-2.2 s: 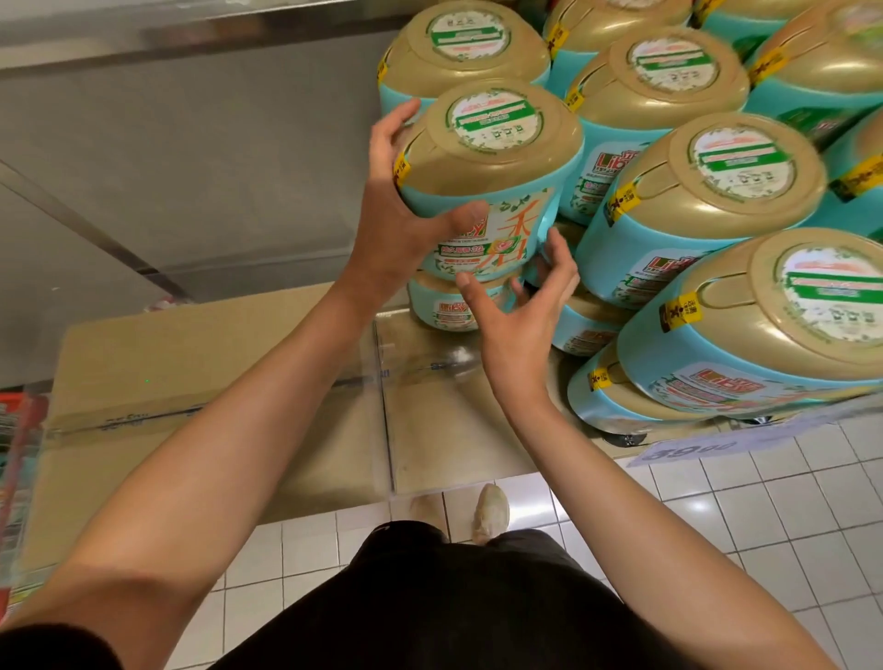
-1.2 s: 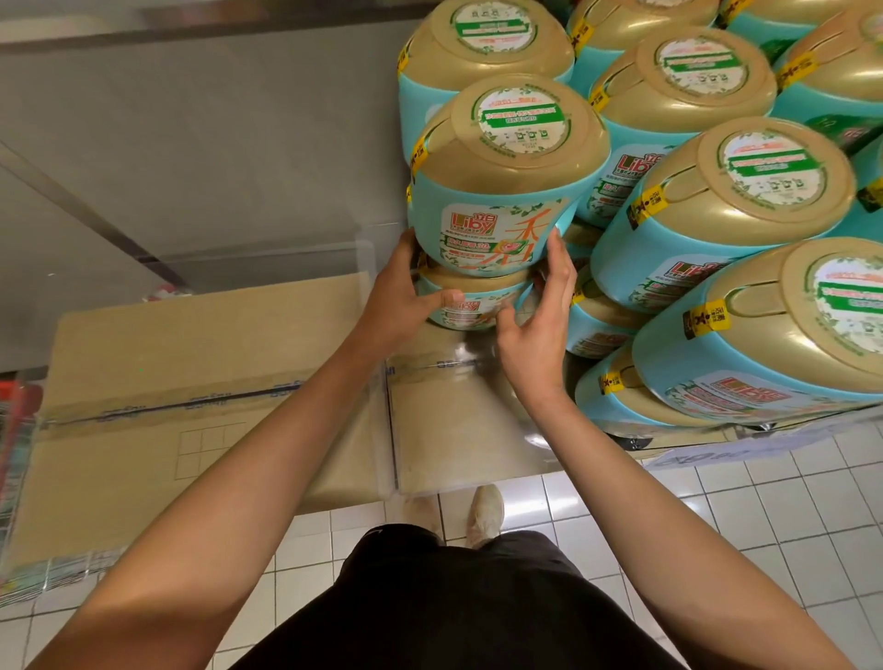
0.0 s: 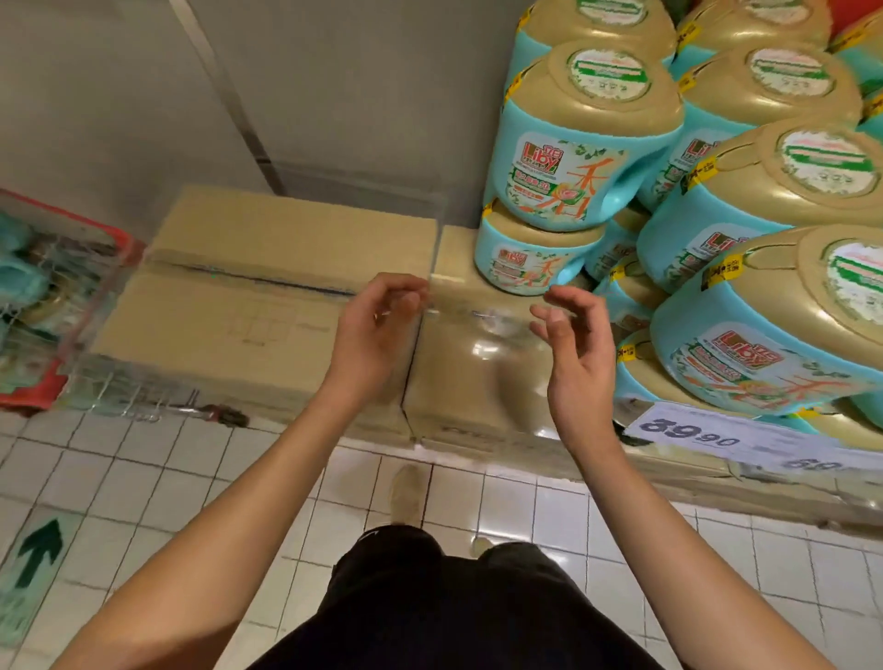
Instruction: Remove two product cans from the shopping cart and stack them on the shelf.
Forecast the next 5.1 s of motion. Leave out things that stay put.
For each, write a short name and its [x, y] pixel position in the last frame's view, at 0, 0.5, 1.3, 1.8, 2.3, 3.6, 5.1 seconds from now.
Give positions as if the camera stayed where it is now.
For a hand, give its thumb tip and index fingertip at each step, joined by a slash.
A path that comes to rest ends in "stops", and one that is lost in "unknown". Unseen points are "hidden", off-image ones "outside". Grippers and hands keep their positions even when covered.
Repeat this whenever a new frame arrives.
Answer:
left hand: [412, 298]/[424, 288] outside/[230, 650] outside outside outside outside outside
right hand: [554, 313]/[551, 291] [415, 519]/[399, 528] outside outside outside outside outside

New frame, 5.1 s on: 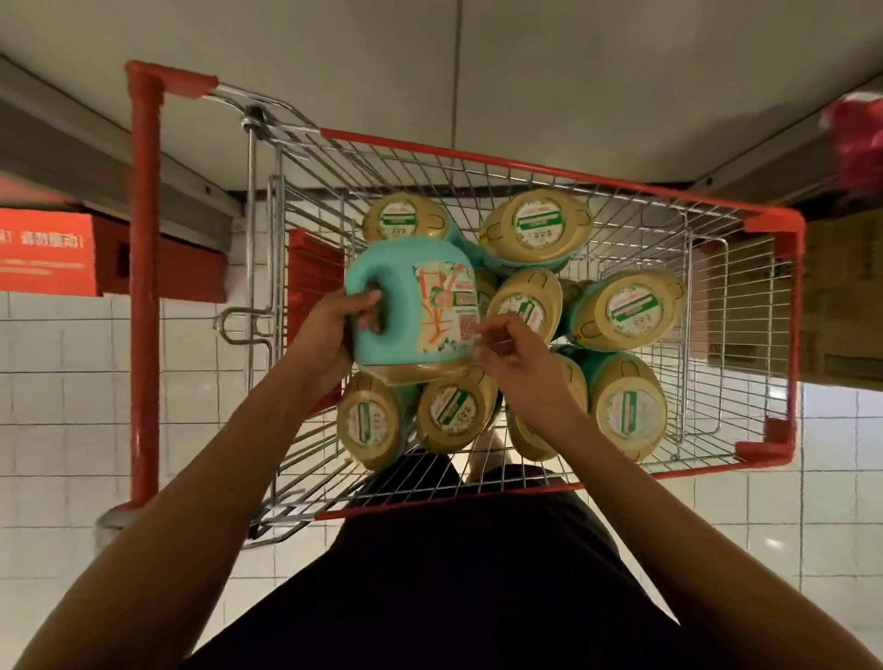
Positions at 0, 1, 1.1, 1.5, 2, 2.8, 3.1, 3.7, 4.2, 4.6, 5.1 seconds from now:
teal detergent jug with gold lid: [414, 307] [623, 332] [646, 328] [648, 317] [666, 315] [655, 474] [689, 605] outside outside outside outside
teal detergent jug with gold lid: [526, 304] [522, 319] [524, 318] [519, 309] [511, 303] [528, 424] [603, 521] outside outside outside outside
left hand: [381, 306]/[365, 318] [502, 305]/[502, 313] [520, 318]/[500, 299] [565, 353]/[530, 271] [550, 353]/[481, 264] [528, 488]/[510, 353] [578, 574]/[624, 446] outside outside outside outside
right hand: [476, 350]/[477, 333] [595, 389]/[687, 299] [614, 379]/[717, 297] [613, 362]/[706, 290] [630, 357]/[735, 285] [609, 521]/[743, 489] [636, 638]/[791, 669] outside outside outside outside

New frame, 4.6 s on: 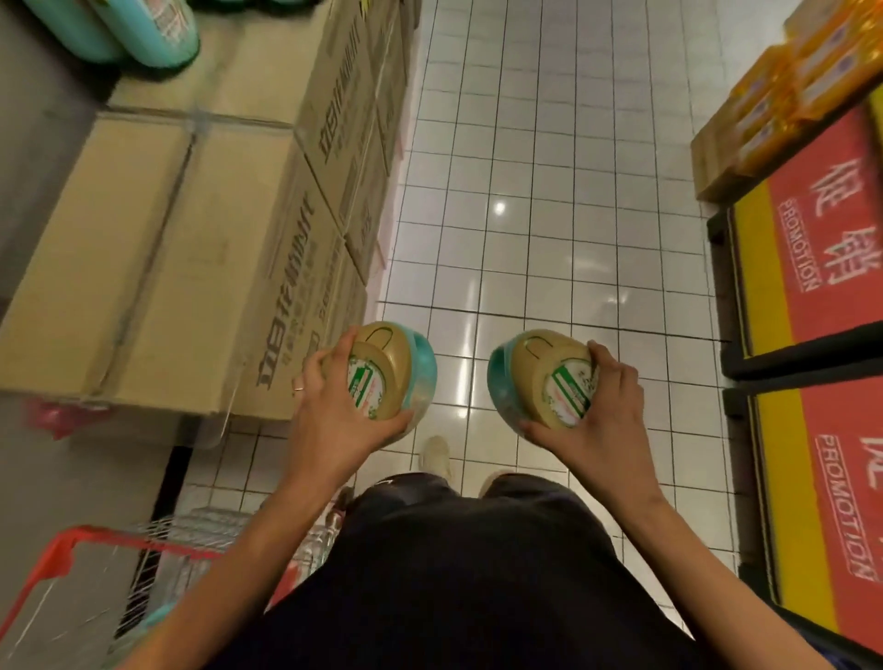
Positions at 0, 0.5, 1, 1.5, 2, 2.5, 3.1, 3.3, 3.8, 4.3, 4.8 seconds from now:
teal detergent jug with gold lid: [542, 383] [517, 158] outside outside outside outside outside outside outside outside outside
teal detergent jug with gold lid: [390, 376] [399, 36] outside outside outside outside outside stops
left hand: [418, 414]/[353, 324] [421, 173]/[358, 109] [329, 33]/outside outside outside outside outside [282, 27]/[205, 20] outside outside outside
right hand: [521, 424]/[591, 344] [505, 200]/[553, 133] [403, 30]/outside outside outside outside outside [310, 11]/outside outside outside outside

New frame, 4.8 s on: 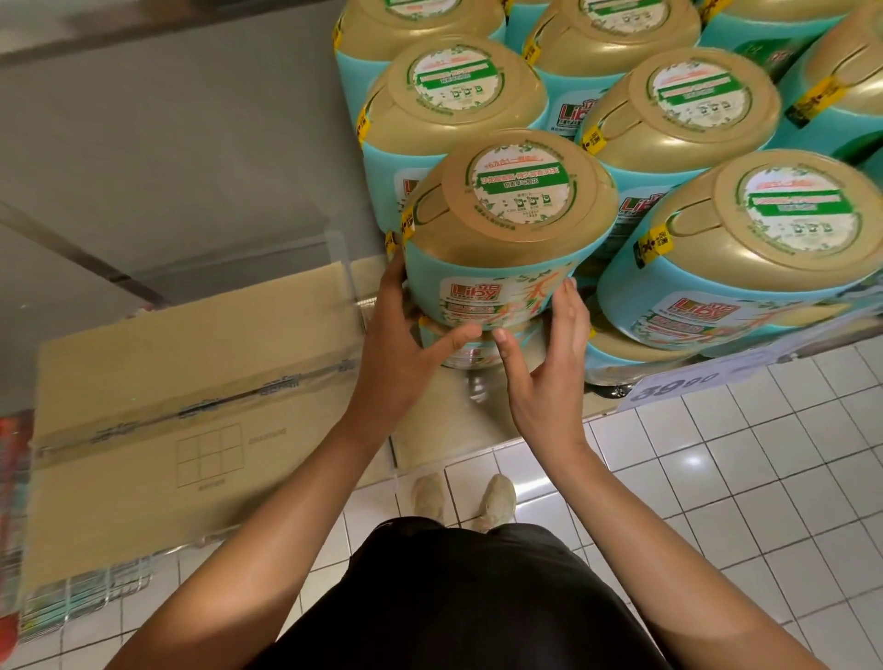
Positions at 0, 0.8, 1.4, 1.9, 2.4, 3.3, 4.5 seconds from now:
left hand: [478, 325]/[416, 253] [460, 348]/[406, 271] [442, 349]/[408, 274] [400, 416]/[404, 410] outside outside outside
right hand: [503, 326]/[556, 278] [480, 333]/[549, 289] [488, 335]/[558, 293] [515, 431]/[522, 407] outside/[517, 669] outside outside

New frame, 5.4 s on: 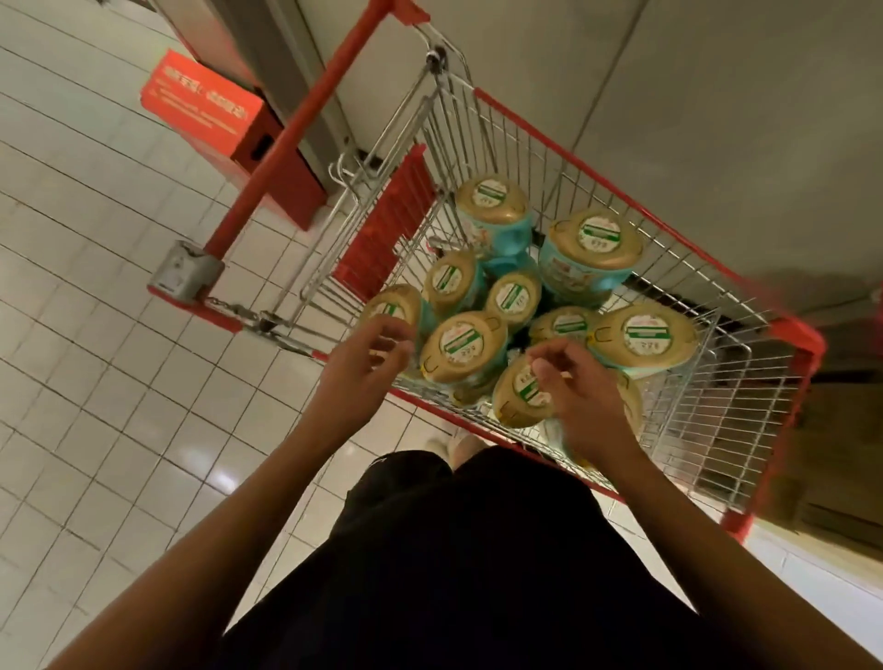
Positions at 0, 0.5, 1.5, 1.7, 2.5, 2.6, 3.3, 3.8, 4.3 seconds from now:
teal detergent jug with gold lid: [395, 312] [401, 326] [416, 323] [424, 319] [474, 289] [496, 311] [661, 560] outside outside
teal detergent jug with gold lid: [465, 352] [457, 348] [466, 356] [473, 349] [539, 366] [559, 401] outside outside outside
left hand: [408, 344]/[414, 338] [407, 314]/[386, 289] [421, 344]/[400, 281] [420, 344]/[415, 272] [441, 320]/[493, 218] [463, 346]/[528, 244] outside/[822, 630] outside outside
right hand: [534, 364]/[530, 357] [455, 337]/[450, 296] [465, 381]/[432, 321] [461, 376]/[444, 307] [493, 383]/[591, 338] [515, 419]/[625, 386] outside outside outside

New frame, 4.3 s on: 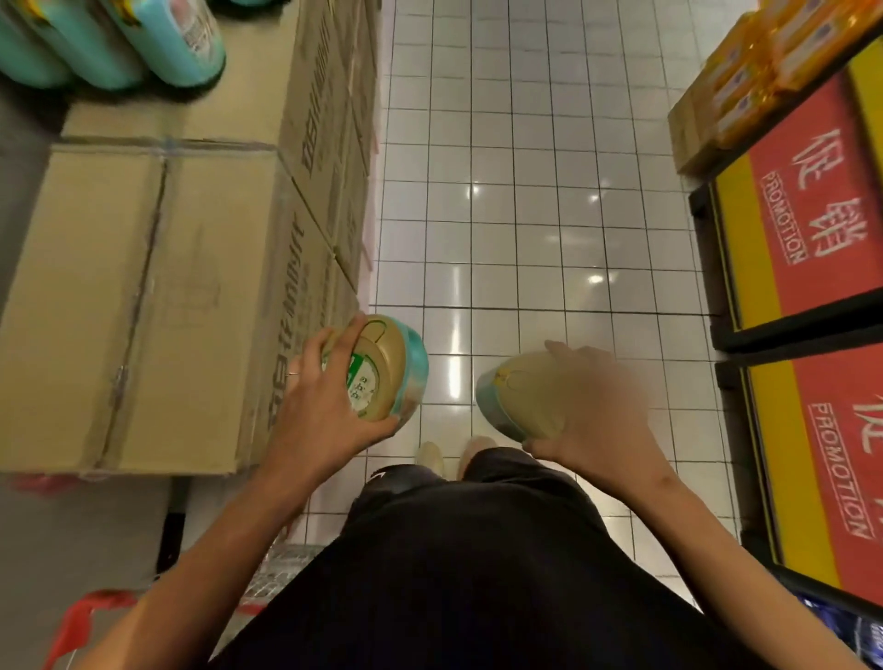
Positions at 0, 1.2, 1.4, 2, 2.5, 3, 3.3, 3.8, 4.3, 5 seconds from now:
teal detergent jug with gold lid: [382, 370] outside outside outside outside [283, 7] outside outside outside [260, 30]
teal detergent jug with gold lid: [524, 398] [422, 20] outside outside outside outside outside outside outside outside
left hand: [414, 413]/[361, 313] [348, 10]/outside outside outside outside outside/[193, 3] outside/[197, 12] outside outside [274, 43]/[232, 66]
right hand: [520, 445]/[550, 343] [431, 23]/outside outside outside outside outside outside outside outside outside

